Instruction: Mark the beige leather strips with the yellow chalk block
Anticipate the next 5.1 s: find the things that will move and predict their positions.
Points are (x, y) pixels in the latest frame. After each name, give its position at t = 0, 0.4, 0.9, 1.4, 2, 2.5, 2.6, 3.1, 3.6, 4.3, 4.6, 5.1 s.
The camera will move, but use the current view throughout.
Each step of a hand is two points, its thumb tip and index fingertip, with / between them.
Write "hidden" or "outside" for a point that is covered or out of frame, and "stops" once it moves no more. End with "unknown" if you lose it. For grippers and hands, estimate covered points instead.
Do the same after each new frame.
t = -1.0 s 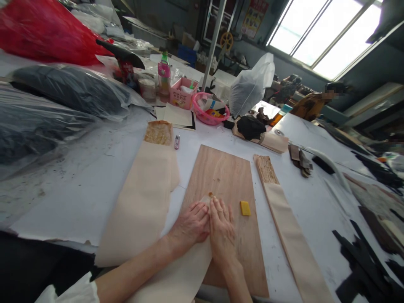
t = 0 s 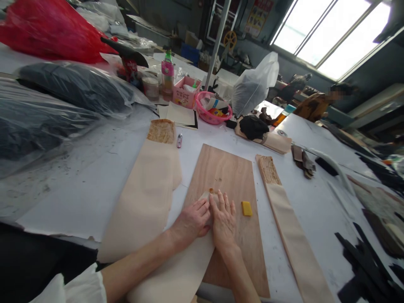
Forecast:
yellow chalk block: (247, 208) (247, 208) (247, 208) (246, 206) (214, 197) (210, 186) (213, 186) (223, 192) (219, 197) (215, 191) (225, 195) (216, 190)
beige leather strip: (184, 268) (182, 266) (182, 266) (183, 259) (181, 260) (184, 258) (184, 259) (183, 260) (183, 256) (184, 257) (184, 259) (183, 263)
left hand: (209, 223)/(212, 209) (208, 219)/(212, 210) (208, 218)/(212, 208) (206, 224)/(211, 209) (209, 213)/(209, 196) (210, 219)/(209, 195) (210, 218)/(209, 196) (210, 221)/(209, 197) (210, 224)/(213, 197) (210, 229)/(214, 204) stops
right hand: (217, 210)/(210, 196) (214, 201)/(210, 188) (212, 198)/(209, 186) (250, 207)/(251, 203) (215, 196)/(213, 198) (212, 186)/(211, 190) (213, 186)/(213, 188) (222, 191)/(225, 194) (217, 197)/(220, 199) (214, 191)/(215, 197) (223, 193)/(225, 196) (214, 188)/(217, 192)

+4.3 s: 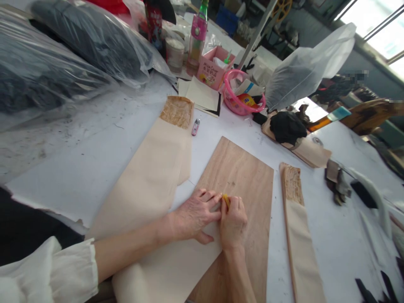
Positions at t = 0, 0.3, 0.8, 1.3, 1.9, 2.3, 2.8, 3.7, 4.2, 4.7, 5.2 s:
yellow chalk block: (226, 200) (238, 209) (228, 199) (224, 197) (223, 194) (223, 208) (234, 206) (226, 198) (225, 207) (239, 199) (232, 188)
beige leather strip: (175, 265) (175, 267) (174, 271) stops
left hand: (210, 239)/(221, 212) (210, 242)/(219, 213) (212, 240)/(220, 212) (212, 239)/(221, 208) (212, 240)/(222, 208) (211, 244)/(219, 212) (210, 248)/(219, 215) (211, 244)/(220, 215) (210, 246)/(219, 216) (209, 250)/(217, 219) (209, 246)/(216, 217)
right hand: (225, 198)/(224, 204) (235, 204)/(237, 207) (226, 194)/(227, 199) (221, 195)/(222, 201) (222, 192)/(223, 198) (223, 205)/(225, 210) (233, 202)/(236, 206) (224, 196)/(224, 203) (227, 202)/(228, 205) (236, 193)/(239, 196) (233, 186)/(233, 190)

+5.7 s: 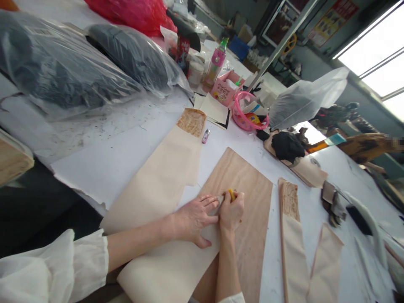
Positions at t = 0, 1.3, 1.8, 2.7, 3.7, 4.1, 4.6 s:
yellow chalk block: (232, 194) (256, 204) (236, 228) (235, 225) (234, 233) (230, 239) (230, 239)
beige leather strip: (174, 266) (175, 261) (161, 262) (158, 274) (153, 283) stops
left hand: (209, 245)/(218, 218) (205, 247)/(217, 220) (217, 233)/(217, 222) (221, 232)/(225, 226) (215, 252)/(222, 233) (215, 255)/(221, 236) (213, 257)/(219, 238)
right hand: (232, 191)/(232, 194) (254, 199)/(254, 205) (234, 224)/(236, 226) (234, 220)/(235, 225) (231, 228)/(231, 235) (230, 237)/(229, 241) (232, 234)/(232, 237)

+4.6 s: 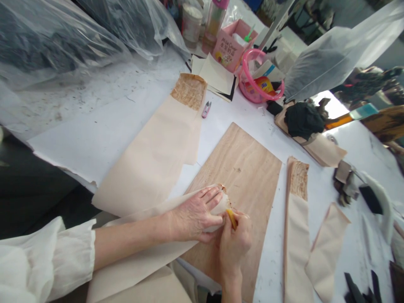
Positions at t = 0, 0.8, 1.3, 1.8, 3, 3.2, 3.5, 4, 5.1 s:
yellow chalk block: (232, 217) (242, 205) (234, 212) (232, 212) (230, 203) (235, 198) (231, 210) (232, 213) (236, 219)
beige leather strip: (151, 256) (151, 257) (155, 256) (155, 258) (153, 264) (153, 265) (152, 267) (153, 265) (155, 263)
left hand: (214, 234)/(221, 217) (216, 233)/(223, 216) (218, 229)/(224, 219) (216, 233)/(222, 223) (215, 239)/(220, 228) unknown
right hand: (234, 213)/(234, 215) (241, 199)/(242, 206) (232, 207)/(231, 212) (232, 208)/(232, 211) (228, 200)/(227, 205) (233, 196)/(235, 200) (229, 210)/(229, 215) (233, 209)/(233, 211) (238, 213)/(239, 216)

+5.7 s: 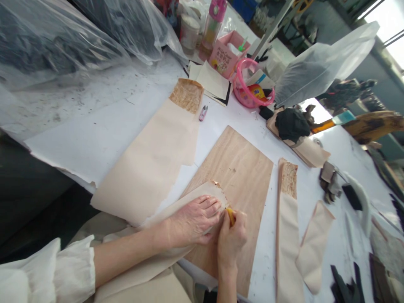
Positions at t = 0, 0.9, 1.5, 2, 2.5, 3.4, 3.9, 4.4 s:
yellow chalk block: (231, 215) (249, 197) (238, 194) (237, 197) (237, 198) (267, 230) (287, 251) (302, 255)
beige leather strip: (155, 261) (162, 252) (163, 255) (163, 256) (164, 257) hidden hidden (202, 192)
right hand: (233, 211)/(232, 213) (247, 195)/(244, 199) (239, 193)/(237, 197) (237, 194)/(237, 200) (237, 195)/(235, 201) unknown

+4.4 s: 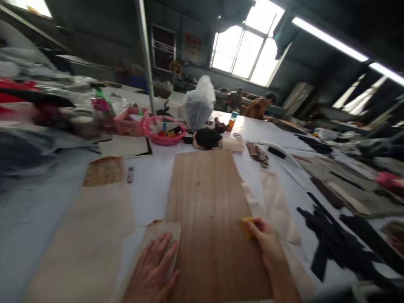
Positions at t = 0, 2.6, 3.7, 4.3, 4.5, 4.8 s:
yellow chalk block: (248, 227) (200, 231) (188, 220) (187, 219) (187, 226) (186, 210)
beige leather strip: (158, 248) outside outside stops
left hand: (170, 268)/(177, 247) outside (180, 257)/(180, 234) (180, 255)/(180, 232) (181, 259)/(179, 234) (181, 260)/(180, 237)
right hand: (260, 216)/(259, 217) (197, 230)/(203, 226) (188, 218)/(190, 221) (186, 215)/(188, 218) (185, 224)/(186, 225) (184, 212)/(186, 215)

